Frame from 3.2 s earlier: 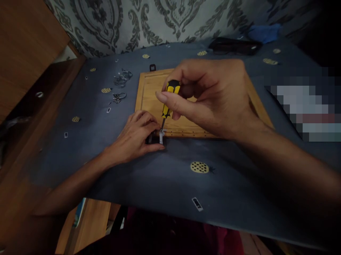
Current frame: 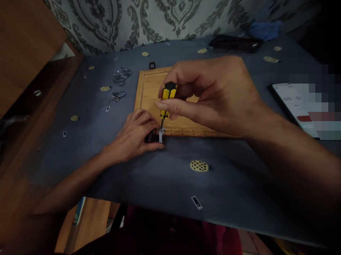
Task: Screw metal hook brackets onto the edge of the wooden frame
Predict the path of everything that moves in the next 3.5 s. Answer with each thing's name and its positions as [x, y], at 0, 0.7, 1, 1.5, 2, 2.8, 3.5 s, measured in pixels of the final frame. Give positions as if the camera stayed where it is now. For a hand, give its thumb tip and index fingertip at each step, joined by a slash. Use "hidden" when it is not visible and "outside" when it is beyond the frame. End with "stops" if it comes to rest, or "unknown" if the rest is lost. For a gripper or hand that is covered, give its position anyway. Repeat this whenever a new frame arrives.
yellow and black screwdriver: [166, 106] [165, 107] [163, 108] [175, 93] [169, 104] [168, 106] [176, 106]
left hand: [165, 144]/[159, 132] [165, 144]/[159, 132] [165, 144]/[160, 131] [165, 145]/[159, 131] [164, 145]/[160, 130] [93, 94]/[101, 92] [107, 107]/[112, 109]
right hand: [153, 104]/[169, 105] [152, 102]/[164, 105] [148, 105]/[165, 106] [152, 90]/[173, 89] [154, 99]/[167, 101] [160, 104]/[167, 109] [170, 103]/[174, 107]

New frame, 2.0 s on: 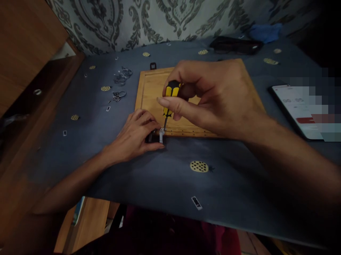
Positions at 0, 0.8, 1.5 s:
yellow and black screwdriver: [169, 104] [169, 106] [177, 107]
left hand: [164, 146]/[161, 131] [94, 94]/[102, 92] [107, 107]/[112, 109]
right hand: [155, 99]/[168, 102] [161, 104]/[168, 110] [171, 104]/[175, 108]

